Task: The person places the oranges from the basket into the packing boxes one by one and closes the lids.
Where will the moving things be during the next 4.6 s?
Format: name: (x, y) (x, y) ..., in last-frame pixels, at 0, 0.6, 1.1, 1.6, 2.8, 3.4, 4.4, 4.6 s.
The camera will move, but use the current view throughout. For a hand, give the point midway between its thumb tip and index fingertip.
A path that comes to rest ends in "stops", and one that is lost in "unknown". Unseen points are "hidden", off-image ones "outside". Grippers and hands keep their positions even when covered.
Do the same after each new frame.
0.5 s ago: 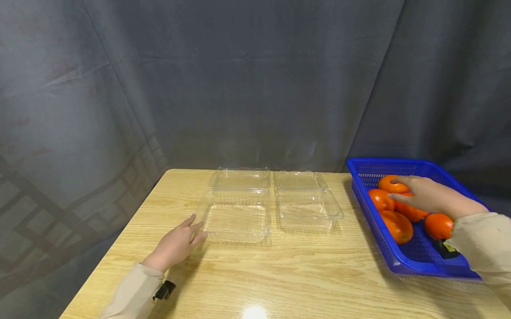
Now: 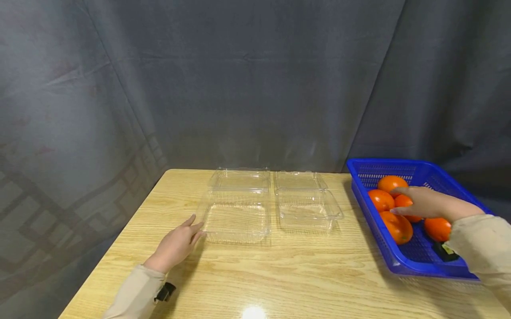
glossy orange fruit: (397, 228) (397, 228) (397, 227) (396, 227) (396, 227) (397, 223) (398, 202) (397, 196)
right hand: (398, 204) (397, 219) (398, 221) (396, 224) (395, 226) (398, 222) (399, 200) (400, 196)

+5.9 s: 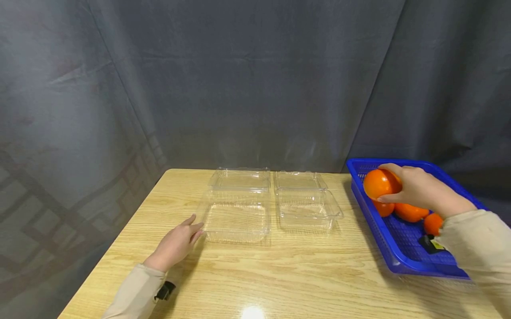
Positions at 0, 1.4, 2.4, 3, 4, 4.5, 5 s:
glossy orange fruit: (382, 185) (361, 179) (348, 180) (342, 181) (328, 184) (321, 186) (313, 190)
right hand: (384, 185) (363, 179) (351, 181) (344, 180) (329, 185) (322, 187) (314, 191)

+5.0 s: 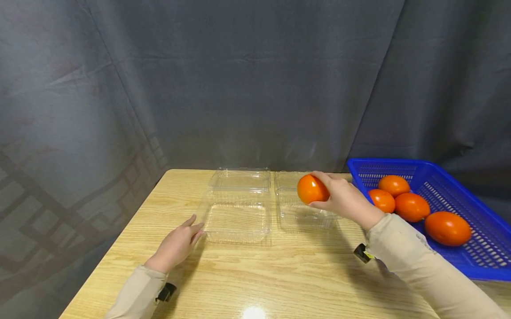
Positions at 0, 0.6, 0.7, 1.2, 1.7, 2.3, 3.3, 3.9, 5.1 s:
glossy orange fruit: (313, 190) (305, 193) (304, 194) (299, 197) (292, 197) (285, 200) (277, 204) (271, 207) (262, 210)
right hand: (314, 191) (307, 195) (306, 195) (301, 198) (291, 199) (284, 203) (277, 207) (270, 211) (261, 213)

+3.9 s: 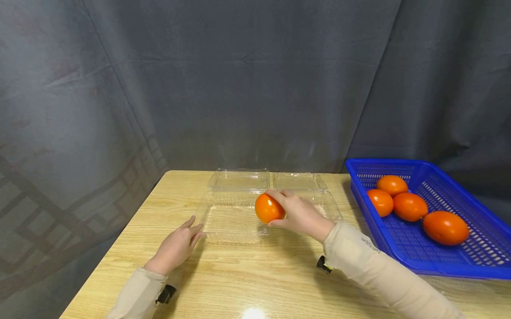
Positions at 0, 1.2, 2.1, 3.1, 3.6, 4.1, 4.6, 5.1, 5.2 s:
glossy orange fruit: (270, 207) (261, 210) (256, 213) (252, 217) stops
right hand: (269, 211) (260, 213) (254, 214) (250, 219) stops

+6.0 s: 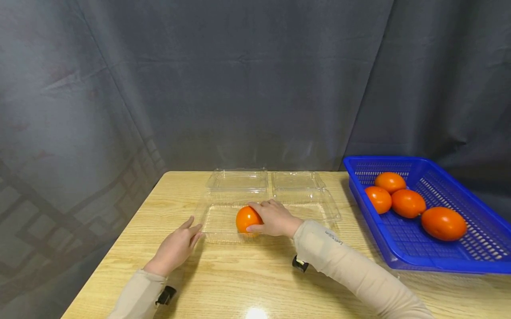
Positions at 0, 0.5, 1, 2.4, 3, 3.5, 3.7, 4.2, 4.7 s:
right hand: (249, 219) (250, 218) (253, 215) (285, 198) (301, 191) (324, 182) (332, 181) (348, 177) (362, 175)

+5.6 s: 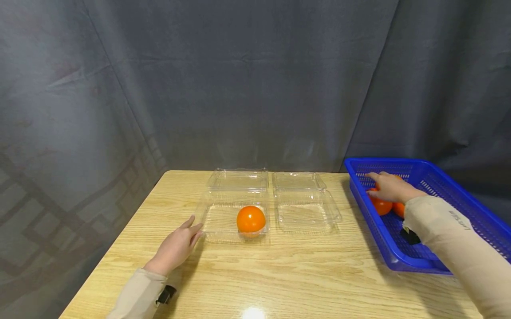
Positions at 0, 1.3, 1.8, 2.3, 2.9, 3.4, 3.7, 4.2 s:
glossy orange fruit: (381, 204) hidden hidden (375, 194) (377, 192) (379, 188) (380, 185) (382, 183)

